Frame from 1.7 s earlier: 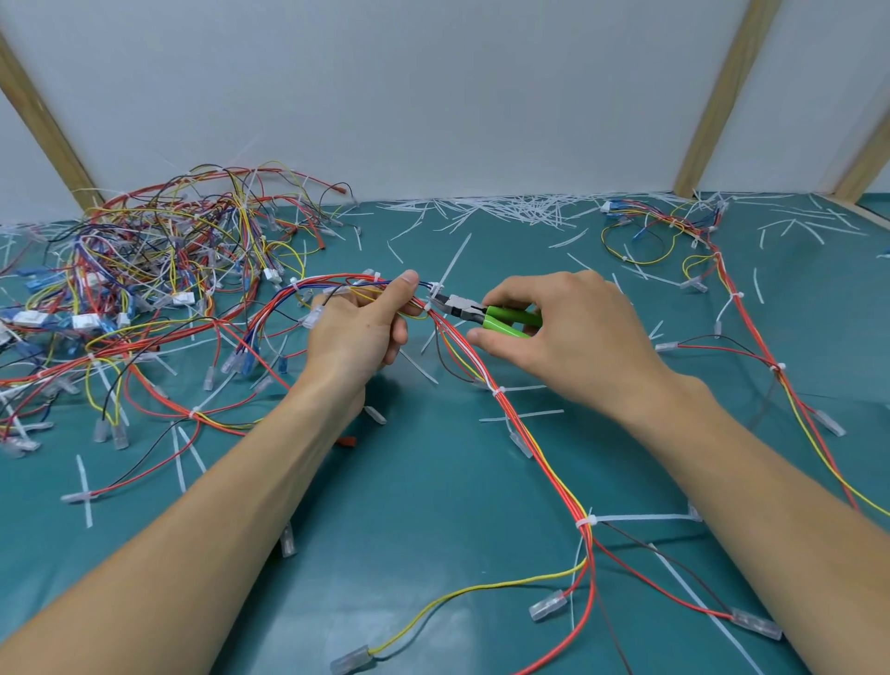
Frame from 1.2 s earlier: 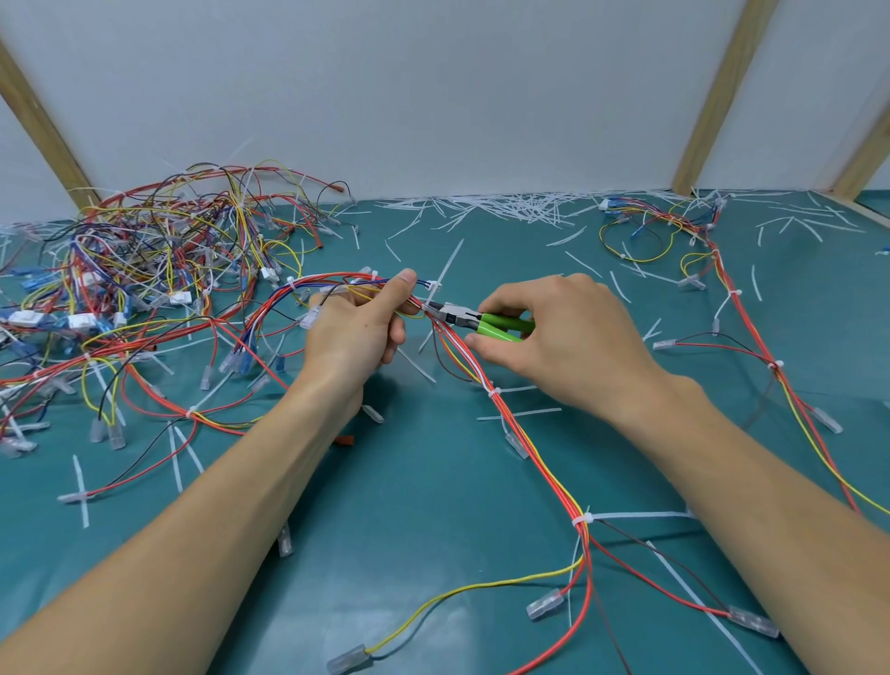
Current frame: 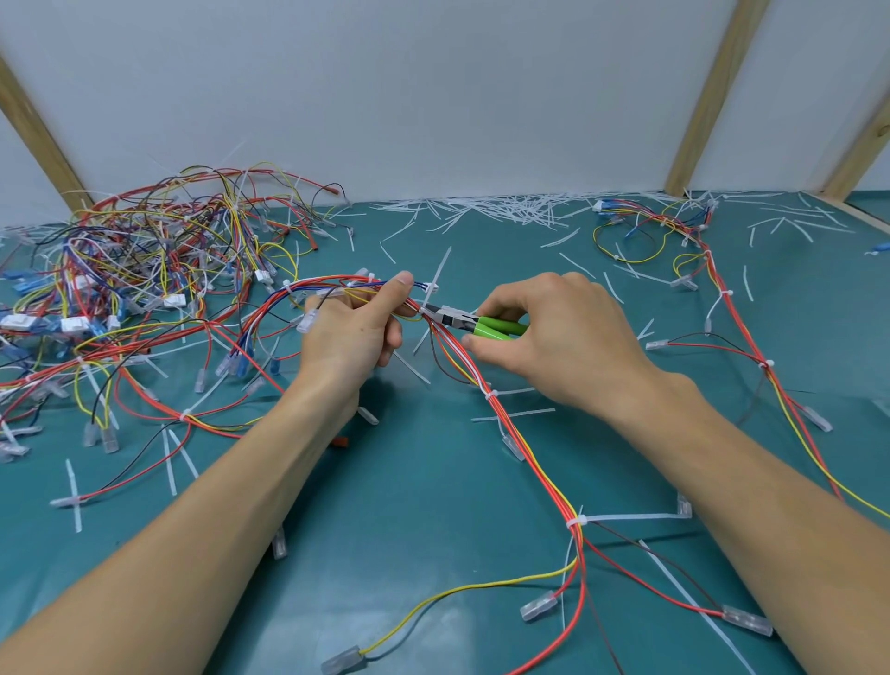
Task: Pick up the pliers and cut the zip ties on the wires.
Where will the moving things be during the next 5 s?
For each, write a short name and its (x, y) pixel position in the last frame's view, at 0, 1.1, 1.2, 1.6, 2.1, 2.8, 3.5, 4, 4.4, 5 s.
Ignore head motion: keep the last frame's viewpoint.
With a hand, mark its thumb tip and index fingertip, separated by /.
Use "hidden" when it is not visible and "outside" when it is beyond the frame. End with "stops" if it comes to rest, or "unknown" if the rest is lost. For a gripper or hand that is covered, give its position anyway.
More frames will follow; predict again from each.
green-handled cutting pliers: (478, 324) (478, 321) (480, 319) (473, 291) (504, 267) (533, 235) (491, 279) (526, 261) (482, 292) (512, 264)
red and yellow wire harness with zip ties: (473, 372) (474, 372) (476, 370) (489, 365) (533, 352) (513, 366) (534, 391) (575, 395) (577, 431) (549, 398)
left hand: (408, 268)/(418, 317) (410, 268)/(417, 313) (412, 267)/(424, 312) (421, 265)/(421, 306) (431, 290)/(440, 293) (445, 296)/(454, 273) (479, 325)/(481, 317) (387, 263)/(399, 275) (463, 315)/(454, 331) (462, 306)/(472, 324)
right hand: (460, 332)/(475, 325) (463, 328)/(478, 321) (464, 327)/(479, 322) (445, 309)/(474, 315) (484, 301)/(483, 295) (501, 258)/(517, 265) (468, 300)/(488, 292) (504, 289)/(516, 274) (467, 317)/(484, 301) (467, 291)/(503, 273)

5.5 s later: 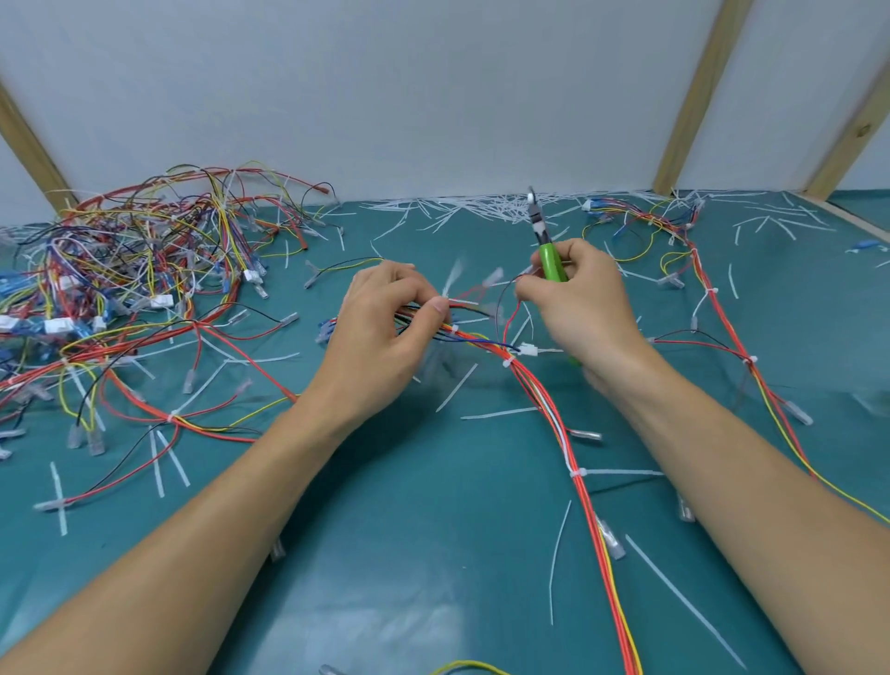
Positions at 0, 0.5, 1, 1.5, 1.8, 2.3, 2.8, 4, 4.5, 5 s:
green-handled cutting pliers: (548, 253) (513, 246) (501, 270) (498, 275) (498, 279) (485, 309) (485, 305) (471, 321) (457, 317) (455, 316)
red and yellow wire harness with zip ties: (533, 385) (509, 382) (533, 394) (534, 392) (516, 395) (500, 393) stops
left hand: (439, 302)/(447, 325) (416, 283)/(433, 300) (444, 306)/(451, 329) (440, 307)/(448, 324) (416, 302)/(414, 329) (405, 299)/(397, 327) (407, 299)/(395, 328) (410, 300)/(402, 330) stops
right hand: (515, 285)/(528, 266) (480, 261)/(508, 245) (478, 296)/(483, 282) (468, 308)/(487, 298) (463, 294)/(484, 289) (464, 335)/(478, 305) (461, 327)/(476, 302) (461, 323)/(469, 331) (471, 297)/(509, 342) (465, 302)/(502, 349)

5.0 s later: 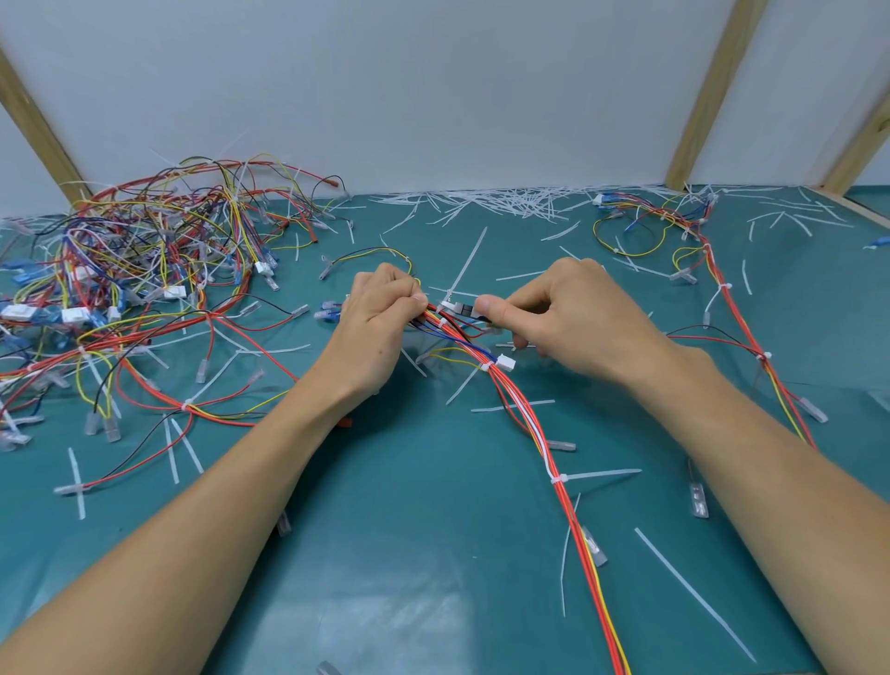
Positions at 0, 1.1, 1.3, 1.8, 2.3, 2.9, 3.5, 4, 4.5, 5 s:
green-handled cutting pliers: (466, 309) (498, 320) (497, 319) (501, 311) (534, 272) (505, 293) (498, 297) (525, 277) (523, 269) (510, 284)
red and yellow wire harness with zip ties: (515, 391) (516, 392) (515, 392) (516, 391) (508, 375) (489, 364) (491, 364) (492, 354) (491, 345) (456, 352)
left hand: (422, 295)/(418, 322) (422, 297)/(421, 323) (422, 297)/(421, 322) (424, 299)/(420, 323) (416, 282)/(422, 295) (402, 259)/(407, 266) (403, 255)/(407, 264) (389, 246)/(378, 233) (453, 286)/(463, 307) (446, 288)/(449, 294)
right hand: (477, 294)/(512, 342) (509, 273)/(494, 304) (510, 275)/(492, 303) (519, 268)/(494, 288) (521, 216)/(513, 272) (466, 325)/(488, 323) (467, 334)/(469, 337) (470, 319)/(480, 289) (469, 309)/(483, 275) (474, 279)/(472, 290)

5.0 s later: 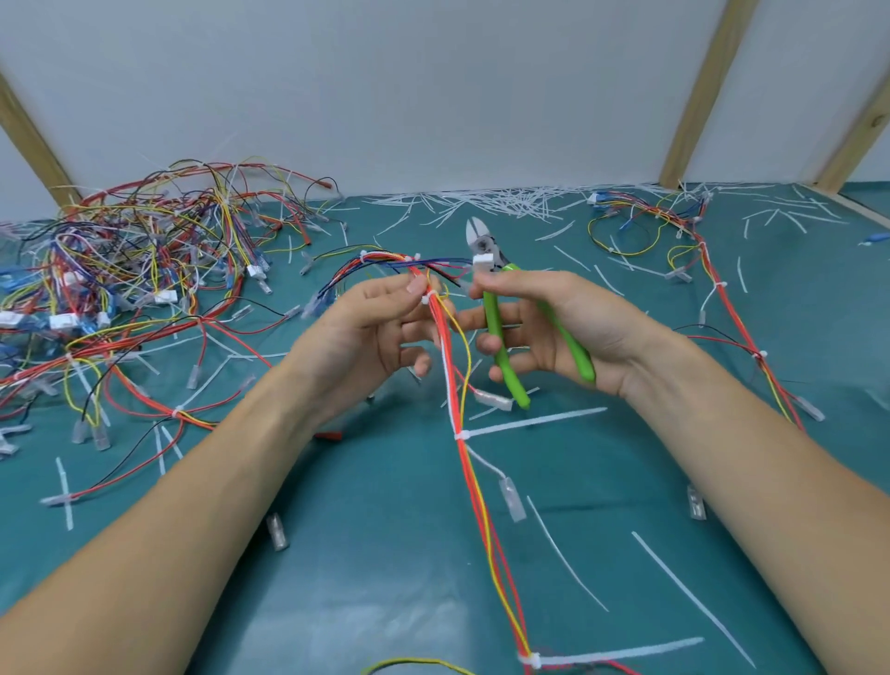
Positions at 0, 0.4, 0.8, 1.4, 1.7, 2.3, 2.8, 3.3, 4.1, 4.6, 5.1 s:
green-handled cutting pliers: (503, 285) (514, 285) (500, 296) (529, 263) (514, 277) (472, 285) (484, 310) (479, 314) stops
red and yellow wire harness with zip ties: (449, 355) (438, 338) (436, 348) (468, 334) (455, 308) (431, 313) (434, 304) (430, 299) (436, 303) (439, 305) (444, 308)
left hand: (439, 290)/(442, 296) (365, 247)/(378, 252) (373, 260)/(377, 259) (460, 288)/(470, 323) (427, 254)/(448, 278) (412, 280)/(413, 288) (410, 271)/(405, 265) (405, 265)/(403, 259) (415, 267)/(401, 267) (423, 273)/(409, 270) (426, 278)/(413, 275)
right hand: (466, 281)/(465, 292) (483, 259)/(477, 284) (461, 344)/(470, 322) (475, 287)/(487, 270) (487, 238)/(472, 272) (476, 287)/(477, 307) (475, 280)/(458, 324) (471, 289)/(458, 328) (463, 286)/(458, 326) (464, 289)/(464, 328) (467, 293)/(479, 330)

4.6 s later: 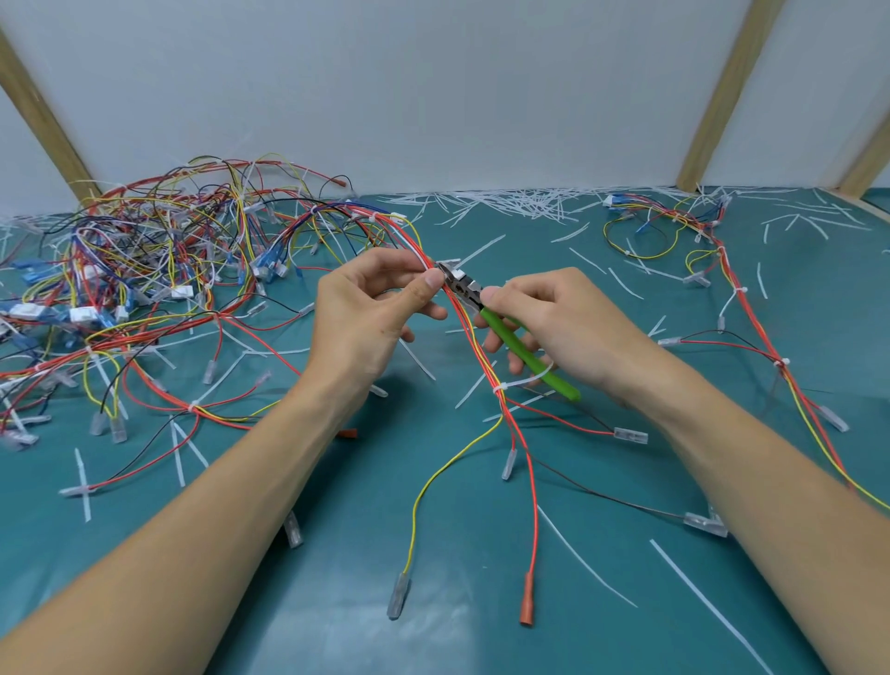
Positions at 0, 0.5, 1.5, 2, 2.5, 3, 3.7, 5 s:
green-handled cutting pliers: (494, 320) (493, 317) (494, 316) (508, 306) (516, 297) (512, 298) (532, 274) (511, 282)
red and yellow wire harness with zip ties: (456, 306) (461, 308) (463, 309) (461, 309) (431, 299) (409, 289) (450, 281) (449, 276)
left hand: (440, 273)/(426, 270) (444, 279)/(430, 275) (444, 279)/(428, 276) (442, 278)/(428, 275) (411, 267)/(400, 268) (380, 261)/(371, 257) (465, 300)/(474, 311) (461, 293)/(470, 292)
right hand: (482, 290)/(481, 329) (485, 294)/(495, 332) (486, 295)/(497, 330) (502, 287)/(507, 323) (479, 305)/(503, 320) (489, 335)/(498, 321) (497, 292)/(510, 282) (482, 295)/(494, 293)

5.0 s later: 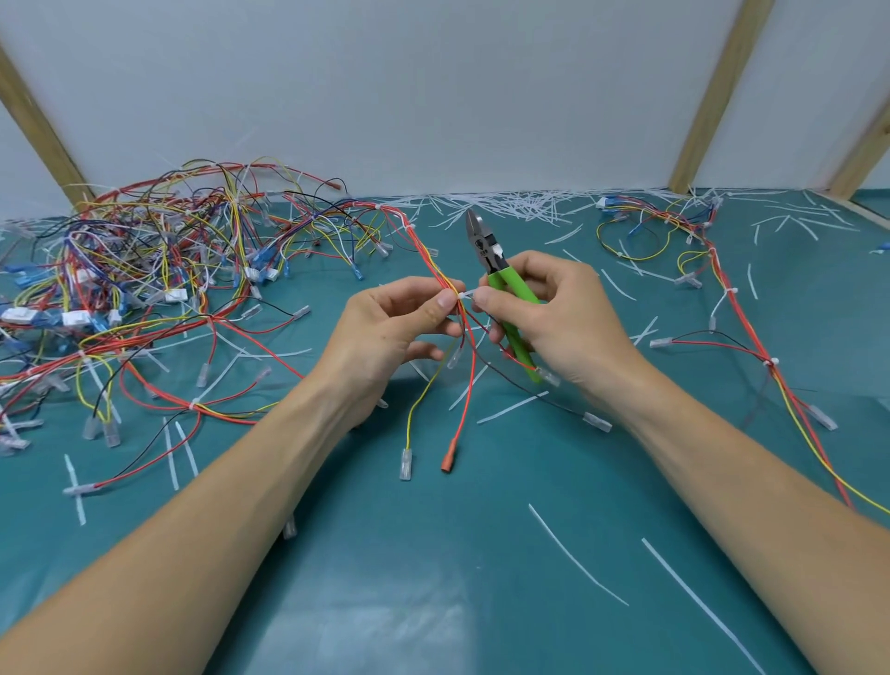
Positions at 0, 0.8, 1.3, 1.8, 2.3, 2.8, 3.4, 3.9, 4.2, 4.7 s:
green-handled cutting pliers: (503, 284) (494, 313) (493, 326) (494, 322) (493, 317) (491, 324) (485, 323) (471, 307) stops
red and yellow wire harness with zip ties: (442, 278) (419, 273) (410, 274) (411, 270) (410, 270) (413, 273) stops
left hand: (454, 295)/(463, 294) (430, 281)/(424, 268) (420, 286)/(405, 275) (423, 281)/(405, 269) (425, 282)/(407, 270) (431, 287)/(418, 281) (436, 297)/(423, 289) (442, 294)/(428, 294) stops
right hand: (475, 297)/(487, 295) (479, 276)/(486, 319) (493, 308)/(479, 343) (493, 299)/(479, 335) (491, 294)/(479, 333) (487, 296)/(482, 333) (476, 294)/(485, 352) (478, 291)/(496, 348) stops

